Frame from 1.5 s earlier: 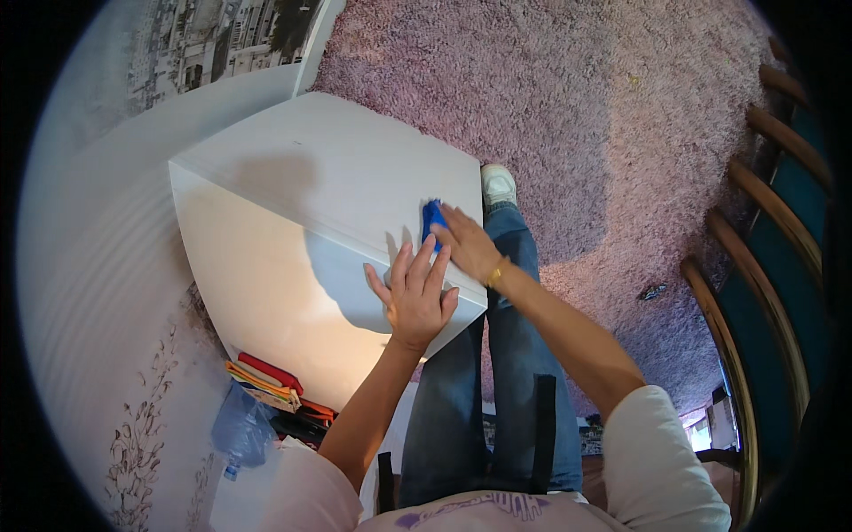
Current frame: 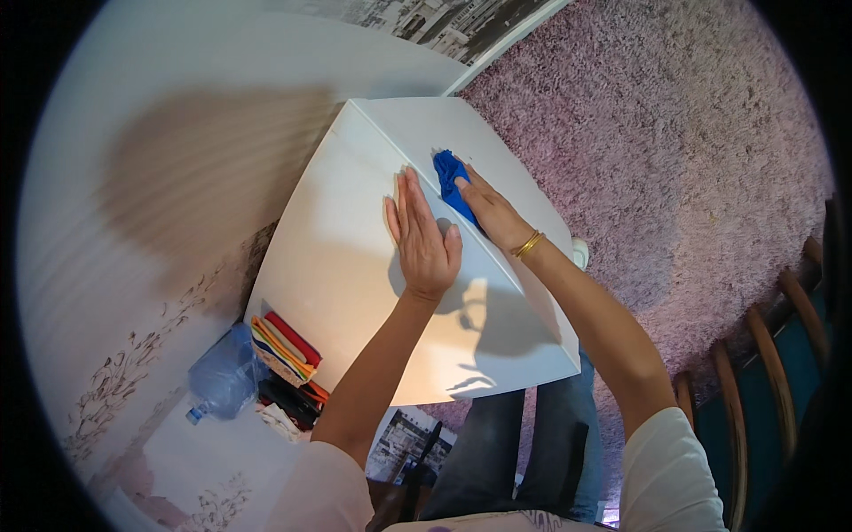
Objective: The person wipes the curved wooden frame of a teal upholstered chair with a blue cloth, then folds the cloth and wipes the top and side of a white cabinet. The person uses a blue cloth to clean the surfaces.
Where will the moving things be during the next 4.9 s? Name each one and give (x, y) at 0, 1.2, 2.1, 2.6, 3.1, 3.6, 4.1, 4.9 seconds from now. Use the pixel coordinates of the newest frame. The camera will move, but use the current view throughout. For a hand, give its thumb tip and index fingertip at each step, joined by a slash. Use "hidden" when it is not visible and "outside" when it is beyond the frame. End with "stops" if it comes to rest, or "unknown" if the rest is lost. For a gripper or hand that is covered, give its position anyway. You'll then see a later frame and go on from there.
blue cloth: (453, 182) (574, 349) (516, 366) (517, 322) (509, 311) (531, 334) (577, 361) (556, 367)
white cabinet drawer: hidden hidden (494, 421) (468, 371) (448, 341) (458, 341) stops
left hand: (450, 227)/(411, 183) (523, 392)/(533, 365) (525, 396)/(541, 373) (525, 363)/(552, 362) (528, 372)/(552, 364) (532, 374)/(554, 365) (500, 396)/(492, 382) (480, 383)/(466, 370)
right hand: (448, 175)/(448, 155) (559, 358)/(591, 343) (513, 379)/(521, 350) (545, 323)/(530, 301) (543, 311)/(510, 290) (558, 324)/(532, 304) (589, 366)/(593, 349) (551, 371)/(567, 362)

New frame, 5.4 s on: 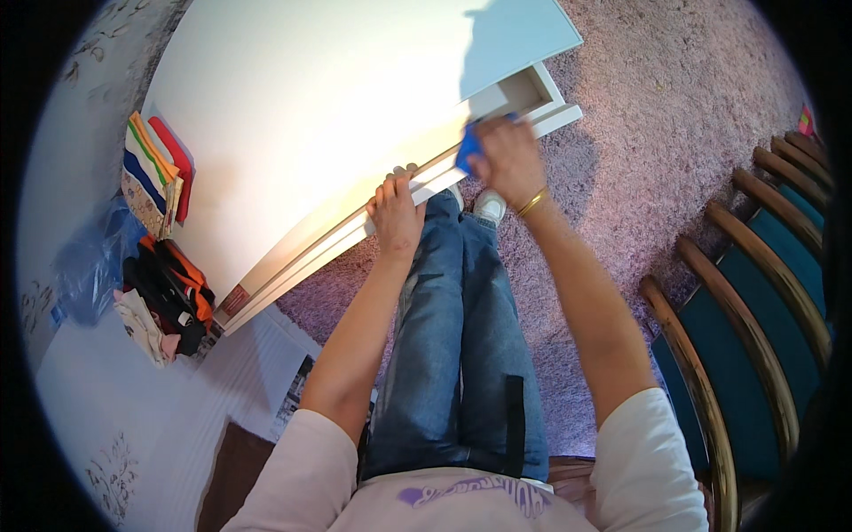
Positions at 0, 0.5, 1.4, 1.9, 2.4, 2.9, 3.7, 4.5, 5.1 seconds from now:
blue cloth: (473, 144) (436, 168) (333, 239) (363, 230) (269, 293) (278, 291) (254, 300) (276, 283) (419, 167)
white cabinet drawer: (386, 193) (386, 193) (386, 193) (386, 193) (386, 193) (386, 193) (386, 193) (386, 193) (394, 211)
left hand: (421, 202)/(407, 176) (418, 199)/(411, 173) (366, 267)/(322, 251) (334, 284)/(294, 274) (297, 309)/(269, 302) (286, 309)/(260, 298) (272, 316)/(252, 308) (285, 293)/(262, 279) (376, 244)/(353, 219)
right hand: (474, 156)/(481, 128) (437, 174)/(447, 150) (342, 248)/(342, 228) (371, 243)/(358, 217) (283, 296)/(268, 288) (289, 297)/(270, 289) (271, 315)/(256, 305) (270, 277)/(279, 268) (411, 166)/(435, 161)

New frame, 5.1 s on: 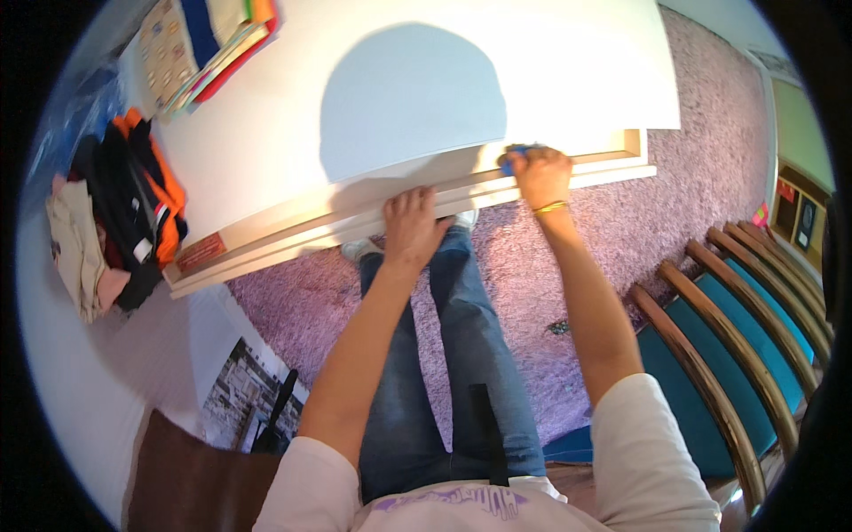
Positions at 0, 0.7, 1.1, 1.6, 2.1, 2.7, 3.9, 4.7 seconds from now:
blue cloth: (513, 160) (573, 180) (509, 166) (557, 147) (614, 203) (637, 193) (559, 132) (507, 124)
white cabinet drawer: (419, 197) (443, 215) (450, 216) (450, 216) (450, 216) (472, 195) (545, 146) (588, 164)
left hand: (445, 219)/(431, 185) (445, 262)/(441, 228) (471, 208)/(471, 164) (537, 238)/(532, 195) (532, 248)/(543, 214) (532, 231)/(557, 186) (521, 126)/(567, 96) (532, 125)/(571, 97)
right hand: (510, 156)/(526, 160) (567, 180)/(579, 178) (502, 186)/(506, 153) (550, 165)/(559, 135) (610, 226)/(617, 196) (635, 192)/(648, 189) (571, 135)/(557, 124) (506, 122)/(506, 121)

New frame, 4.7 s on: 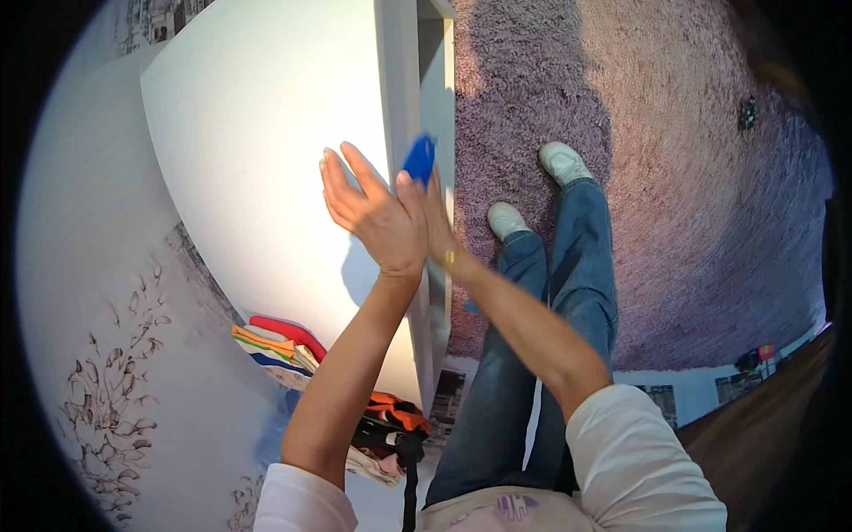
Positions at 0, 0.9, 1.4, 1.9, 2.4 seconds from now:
blue cloth: (419, 161) (416, 289) (428, 204) (430, 77) (430, 103)
left hand: (400, 176)/(347, 145) (399, 174)/(345, 146) (403, 172)/(346, 146) (420, 169)/(353, 141) (426, 170)/(356, 147)
right hand: (409, 178)/(423, 148) (411, 298)/(422, 270) (411, 243)/(418, 208) (418, 82)/(421, 70) (426, 103)/(422, 85)

